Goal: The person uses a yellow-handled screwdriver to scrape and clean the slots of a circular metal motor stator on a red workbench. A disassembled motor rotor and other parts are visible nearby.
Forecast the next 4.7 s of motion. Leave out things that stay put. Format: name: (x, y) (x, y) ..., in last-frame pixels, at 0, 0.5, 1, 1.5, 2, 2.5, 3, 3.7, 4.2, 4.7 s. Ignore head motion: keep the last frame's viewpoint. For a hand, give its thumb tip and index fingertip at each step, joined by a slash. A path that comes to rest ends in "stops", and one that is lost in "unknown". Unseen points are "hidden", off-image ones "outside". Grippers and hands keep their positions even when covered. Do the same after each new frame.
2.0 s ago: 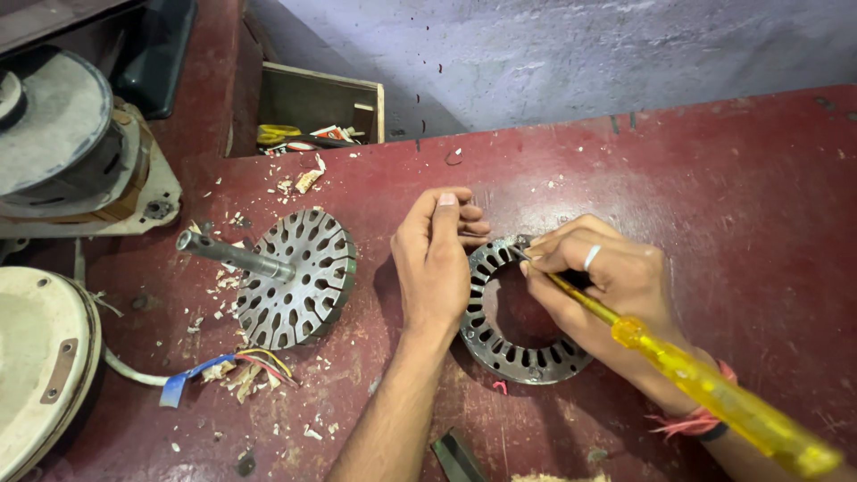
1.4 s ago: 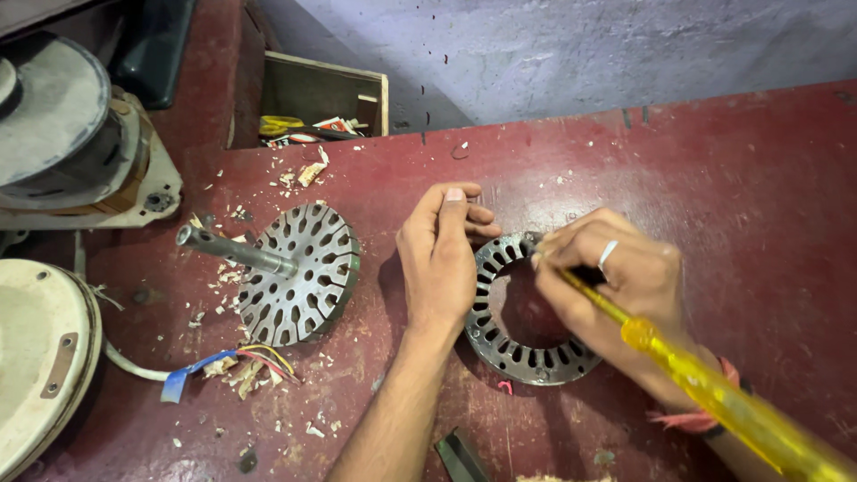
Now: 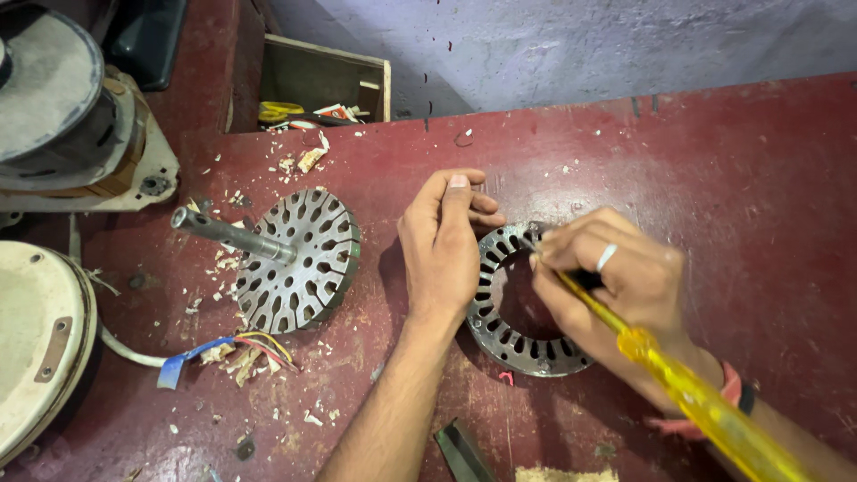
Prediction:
yellow-handled screwdriver: (637, 344) (638, 338) (661, 351) (648, 336) (645, 320) (652, 324) (648, 329) (653, 333) (644, 324) (644, 316)
right hand: (540, 265)/(553, 268) (541, 265)/(554, 263) (547, 260)/(561, 263) (537, 256)/(554, 257) (535, 255)/(553, 258) (534, 255)/(551, 255) (538, 258)/(555, 258) (536, 259)/(551, 257) (537, 261)/(550, 258) (539, 256)/(551, 251)

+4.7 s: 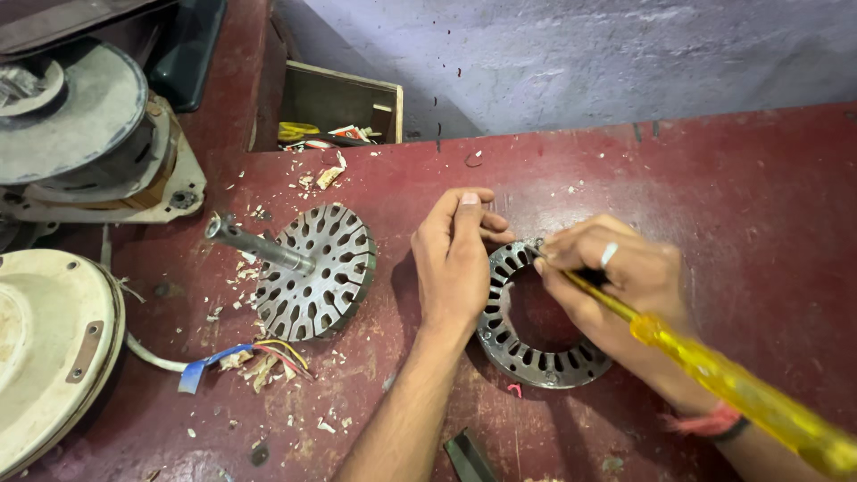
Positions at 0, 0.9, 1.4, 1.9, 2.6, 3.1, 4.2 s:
yellow-handled screwdriver: (648, 329) (655, 341) (654, 346) (647, 328) (647, 339) (637, 332) (630, 335)

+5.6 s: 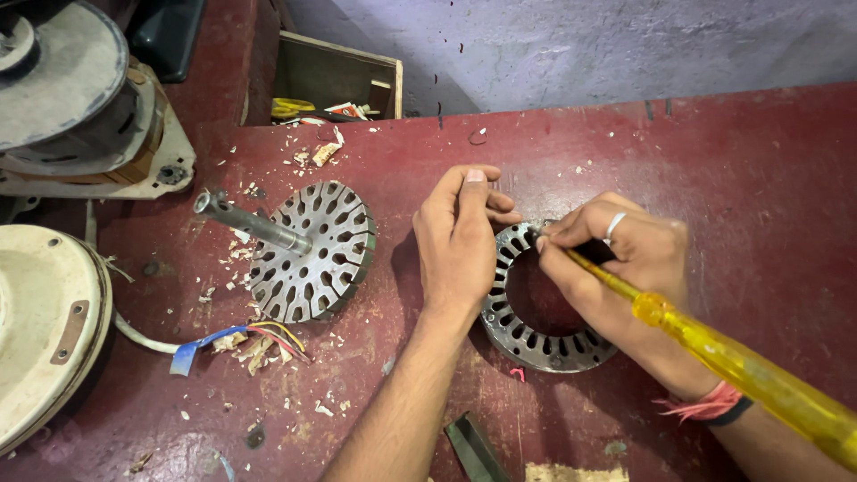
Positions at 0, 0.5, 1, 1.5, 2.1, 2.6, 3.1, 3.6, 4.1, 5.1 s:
yellow-handled screwdriver: (651, 308) (654, 301) (659, 299) (653, 301) (651, 317) (661, 320) (664, 332) (665, 351) (664, 336) (657, 319)
right hand: (549, 239)/(561, 243) (554, 231)/(567, 233) (555, 231)/(564, 234) (553, 230)/(563, 230) (547, 249)/(559, 246) (557, 244)/(572, 245) (557, 252)/(573, 252) (561, 260)/(577, 258) (559, 258)/(577, 259) (554, 250)/(566, 246)

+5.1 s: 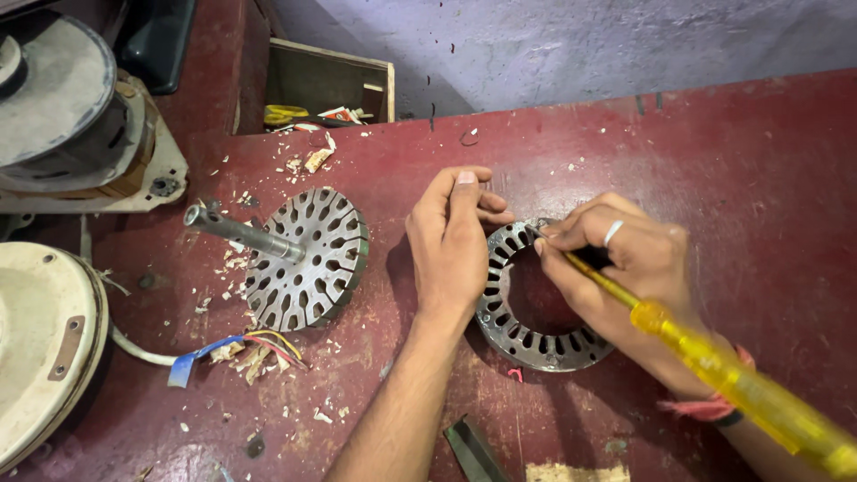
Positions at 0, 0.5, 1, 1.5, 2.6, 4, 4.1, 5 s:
yellow-handled screwdriver: (651, 317) (660, 324) (649, 320) (647, 309) (654, 337) (645, 307) (648, 324) (647, 330)

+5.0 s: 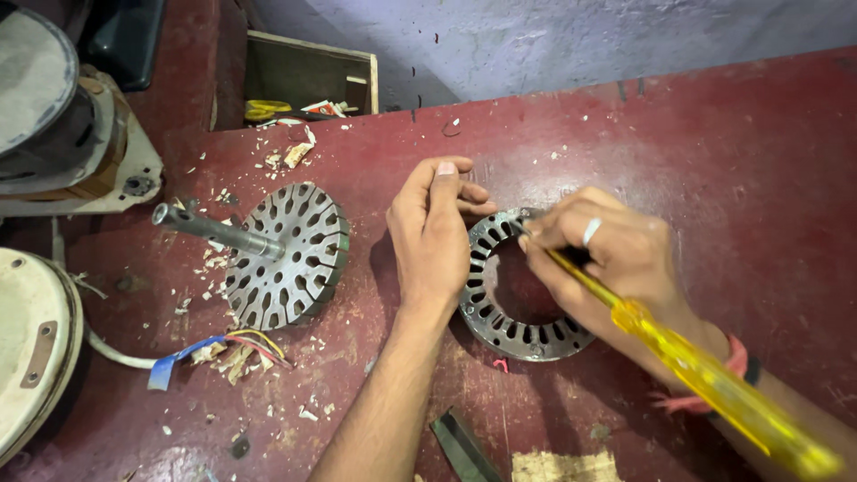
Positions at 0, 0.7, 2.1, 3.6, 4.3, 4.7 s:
yellow-handled screwdriver: (631, 316) (636, 307) (664, 334) (660, 332) (661, 317) (660, 307)
right hand: (527, 240)/(546, 241) (526, 235)/(537, 240) (552, 247)/(565, 244) (548, 239)/(563, 243) (551, 234)/(563, 237) (547, 229)/(565, 235)

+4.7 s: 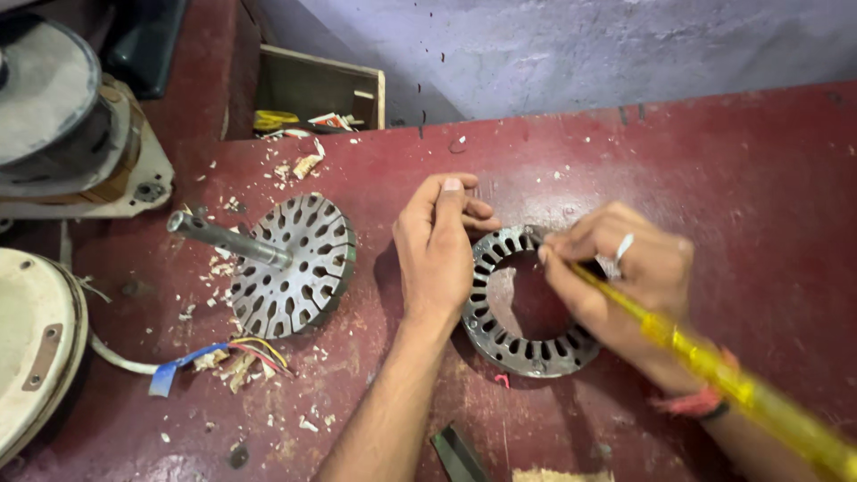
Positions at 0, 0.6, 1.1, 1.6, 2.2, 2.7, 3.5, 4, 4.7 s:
yellow-handled screwdriver: (657, 329) (659, 330) (658, 328) (658, 333) (661, 342) (660, 325) (670, 321) (666, 314) (675, 327)

